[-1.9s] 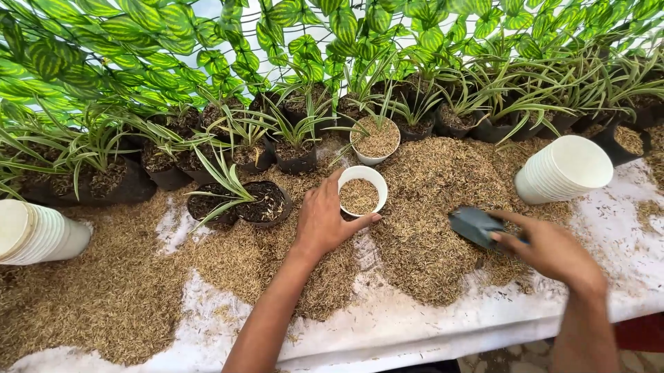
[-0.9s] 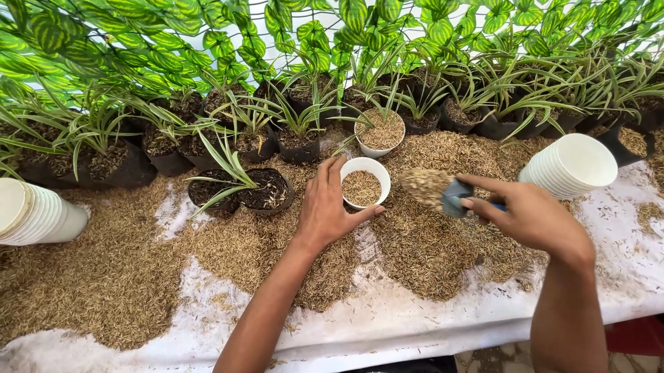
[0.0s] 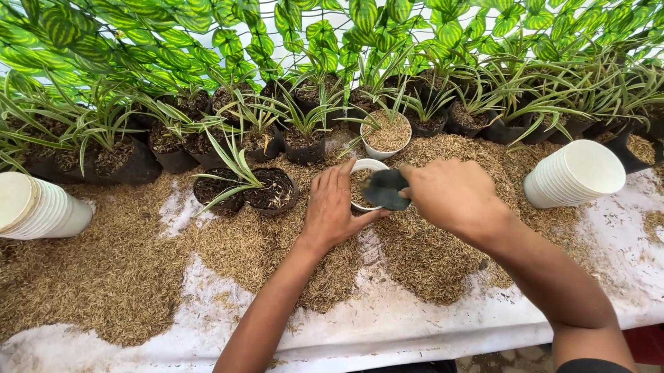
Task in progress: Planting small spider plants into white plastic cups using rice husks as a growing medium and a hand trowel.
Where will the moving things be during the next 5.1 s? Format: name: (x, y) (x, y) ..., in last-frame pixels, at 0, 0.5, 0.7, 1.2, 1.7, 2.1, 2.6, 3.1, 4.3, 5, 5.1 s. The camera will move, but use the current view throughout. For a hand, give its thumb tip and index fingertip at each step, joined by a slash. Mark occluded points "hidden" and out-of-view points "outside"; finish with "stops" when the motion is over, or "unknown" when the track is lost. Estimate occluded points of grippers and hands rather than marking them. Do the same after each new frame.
hand trowel with blue handle: (403, 192) (434, 123) (436, 117) (391, 145) (389, 153) (395, 150) (385, 156) (391, 162) (378, 172) (383, 168) (390, 162)
right hand: (407, 190)/(408, 182) (436, 131)/(437, 130) (413, 131)/(410, 122) (390, 155)/(398, 129) (389, 159)/(406, 118) (394, 153)/(415, 123) (383, 157)/(411, 133) (393, 157)/(414, 139) (383, 172)/(397, 153) (393, 165)/(399, 153) (404, 159)/(410, 149)

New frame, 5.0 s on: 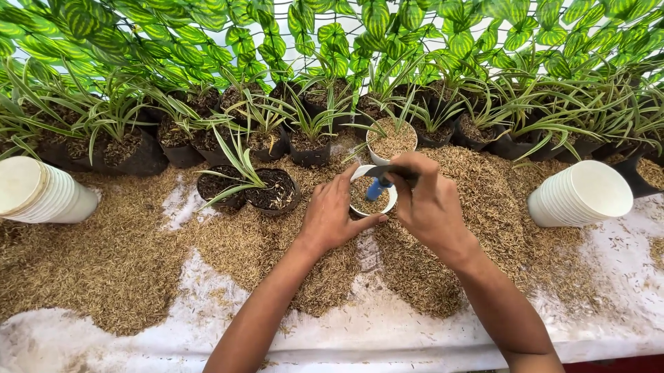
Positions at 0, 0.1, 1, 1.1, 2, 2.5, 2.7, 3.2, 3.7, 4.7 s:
hand trowel with blue handle: (386, 176) (393, 171) (383, 167) (381, 168) (403, 170) (393, 168) (400, 166) (390, 175) (449, 156) (455, 216)
left hand: (386, 219)/(355, 162) (386, 220)/(355, 163) (385, 221)/(352, 168) (385, 220)/(352, 168) (388, 222)/(354, 169) (387, 219)/(353, 166) (386, 220)/(354, 166) (386, 221)/(353, 166) (383, 223)/(368, 195) (379, 219)/(373, 185)
right hand: (396, 174)/(402, 163) (408, 168)/(414, 159) (394, 171)/(398, 160) (396, 171)/(404, 161) (414, 169)/(421, 148) (405, 169)/(408, 150) (414, 168)/(418, 149) (399, 178)/(404, 155) (445, 152)/(494, 96) (348, 205)/(340, 181)

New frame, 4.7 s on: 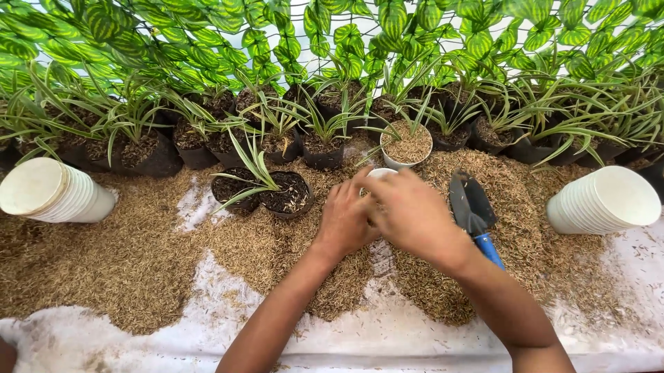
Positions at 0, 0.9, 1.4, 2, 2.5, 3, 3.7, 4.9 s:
small spider plant seedling: (260, 179) (263, 157) (390, 152) (425, 161) (427, 158) (422, 159) (425, 163) (382, 190)
left hand: (393, 224)/(388, 189) (398, 222)/(383, 194) (396, 227)/(382, 201) (388, 227)/(379, 201) (389, 225)/(378, 200) (389, 225)/(379, 203) (388, 224)/(380, 200) (381, 227)/(374, 183)
right hand: (364, 209)/(356, 185) (275, 164)/(275, 165) (379, 173)/(385, 163) (414, 184)/(413, 165) (416, 181)/(423, 173) (410, 180)/(416, 172) (413, 183)/(414, 176) (385, 204)/(390, 192)

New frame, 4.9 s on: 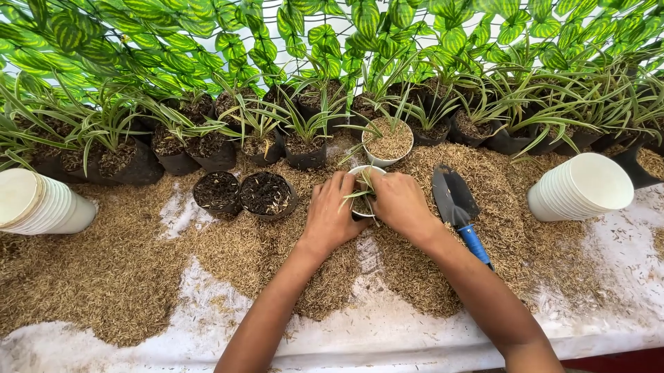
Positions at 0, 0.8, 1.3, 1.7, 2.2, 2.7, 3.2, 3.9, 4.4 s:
left hand: (365, 225)/(356, 181) (369, 222)/(356, 198) (366, 220)/(352, 178) (368, 221)/(354, 176) (367, 220)/(356, 192) (367, 220)/(352, 187) (365, 221)/(350, 200) (365, 218)/(348, 206) (366, 215)/(355, 206)
right hand: (369, 202)/(374, 189) (376, 196)/(379, 180) (378, 195)/(370, 181) (378, 192)/(368, 182) (386, 196)/(375, 194) (389, 192)/(379, 184) (389, 193)/(380, 197) (389, 205)/(376, 208) (388, 210)/(367, 207)

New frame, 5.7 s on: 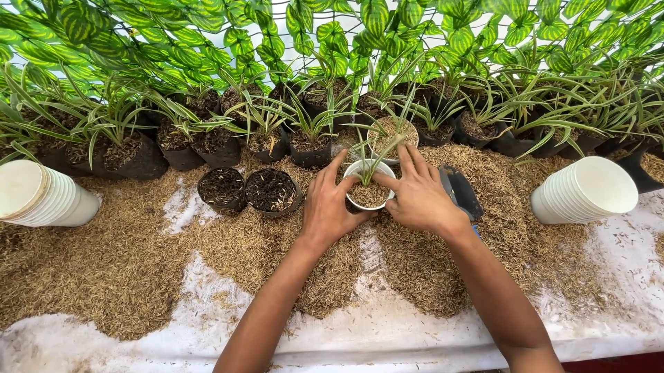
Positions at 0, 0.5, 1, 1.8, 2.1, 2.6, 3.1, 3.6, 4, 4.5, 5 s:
left hand: (373, 215)/(360, 181) (374, 214)/(360, 186) (372, 215)/(358, 190) (373, 213)/(357, 188) (374, 214)/(358, 187) (375, 215)/(357, 184) (373, 214)/(362, 182) (375, 213)/(358, 192) (377, 212)/(359, 195) (373, 212)/(359, 190) (375, 212)/(359, 189)
right hand: (397, 203)/(375, 179) (397, 204)/(375, 191) (408, 201)/(372, 193) (409, 203)/(383, 190) (401, 200)/(378, 184) (400, 201)/(378, 183) (403, 203)/(382, 194) (398, 210)/(370, 203) (395, 210)/(368, 200) (396, 206)/(368, 201) (399, 216)/(370, 204)

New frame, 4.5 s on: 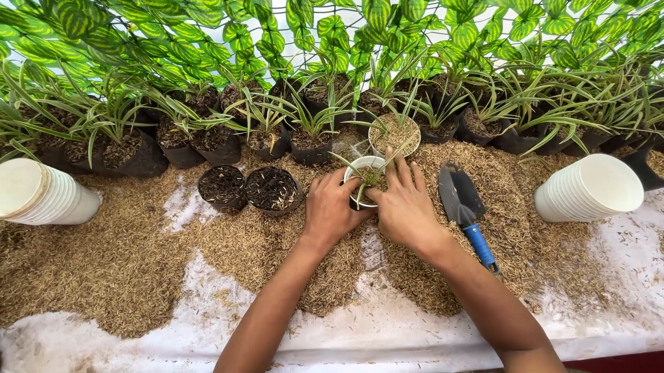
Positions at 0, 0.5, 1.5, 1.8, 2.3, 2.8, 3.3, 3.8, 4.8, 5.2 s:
right hand: (398, 204)/(369, 198) (400, 215)/(371, 202) (400, 202)/(375, 186) (394, 199)/(371, 185) (403, 203)/(379, 187) (402, 206)/(384, 191) (394, 206)/(369, 192) (399, 213)/(365, 195) (402, 201)/(380, 193) (406, 164)/(415, 171)

